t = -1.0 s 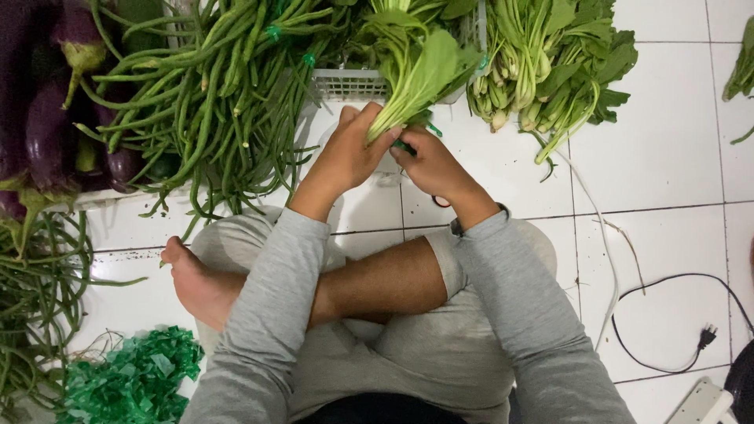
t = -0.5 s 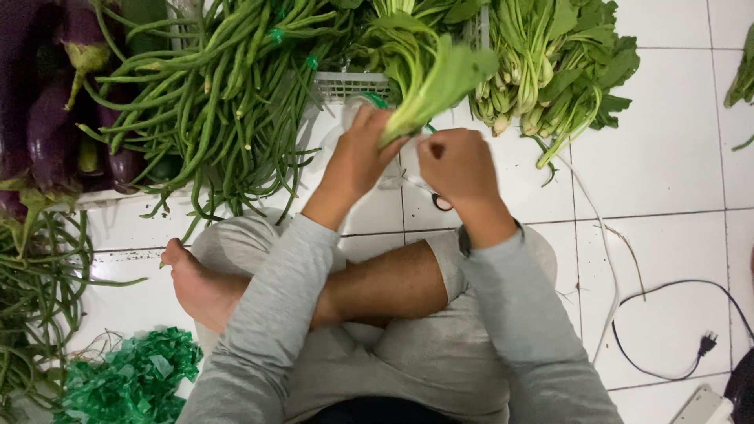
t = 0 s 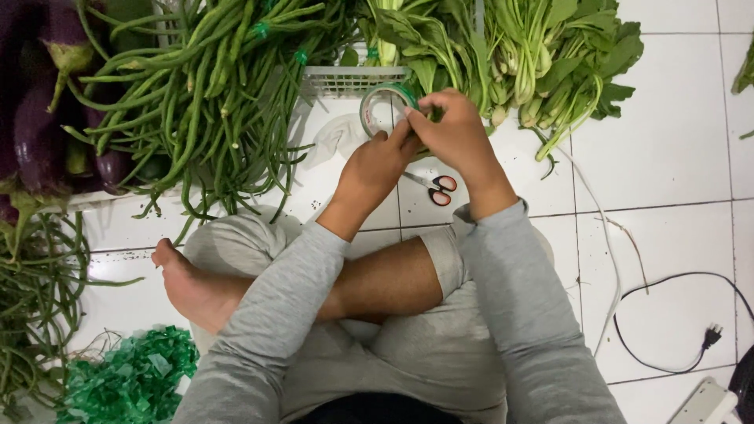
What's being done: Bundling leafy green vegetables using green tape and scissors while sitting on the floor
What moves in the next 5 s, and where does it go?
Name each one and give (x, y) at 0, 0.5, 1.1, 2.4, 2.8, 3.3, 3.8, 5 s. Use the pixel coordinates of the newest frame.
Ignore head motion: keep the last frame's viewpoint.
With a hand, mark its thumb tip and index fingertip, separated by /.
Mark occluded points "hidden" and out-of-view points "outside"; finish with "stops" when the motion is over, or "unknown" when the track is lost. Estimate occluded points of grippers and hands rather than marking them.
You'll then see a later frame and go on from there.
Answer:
bunch of leafy greens: (431, 80) (446, 74) (423, 131) (418, 69) (410, 71) (410, 71) (408, 74) (418, 100)
roll of green tape: (388, 111) (406, 105) (420, 89) (415, 115) (408, 125) (404, 146) (399, 151) (383, 160)
scissors with black and orange handles: (431, 186) (431, 186) (431, 186) (431, 186) (431, 186) (431, 186) (431, 186) (447, 162)
left hand: (394, 154)/(409, 139) (407, 162)/(422, 144) (419, 158)/(415, 145) (380, 121)/(390, 113) (382, 102)/(390, 114) (389, 110)/(382, 106) (385, 110)/(376, 101) (384, 161)/(374, 109)
right hand: (404, 116)/(415, 108) (412, 99)/(429, 113) (423, 75)/(427, 91) (435, 117)/(438, 108) (429, 134)/(429, 108) (419, 169)/(422, 162) (409, 177)/(415, 175) (465, 175)/(464, 163)

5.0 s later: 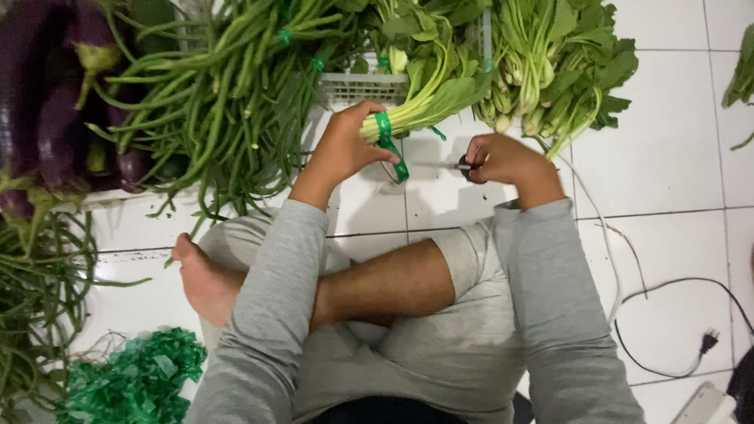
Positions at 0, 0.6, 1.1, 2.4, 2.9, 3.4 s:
bunch of leafy greens: (429, 106) (439, 122) (439, 122) (434, 115) (439, 105) (452, 109)
roll of green tape: (395, 163) (406, 177) (407, 179) (401, 182) (417, 183) (403, 196)
scissors with black and orange handles: (455, 166) (455, 158) (446, 153) hidden (466, 201) (466, 201)
left hand: (394, 164)/(386, 114) (404, 180)/(400, 133) (405, 182)/(402, 137) (404, 160)/(394, 133) (404, 156)/(391, 143) (413, 155)/(409, 143)
right hand: (470, 180)/(470, 168) (463, 171)/(468, 158) (450, 165)/(453, 151) (412, 198)/(425, 199) (408, 170)/(408, 161) (420, 139)/(402, 146)

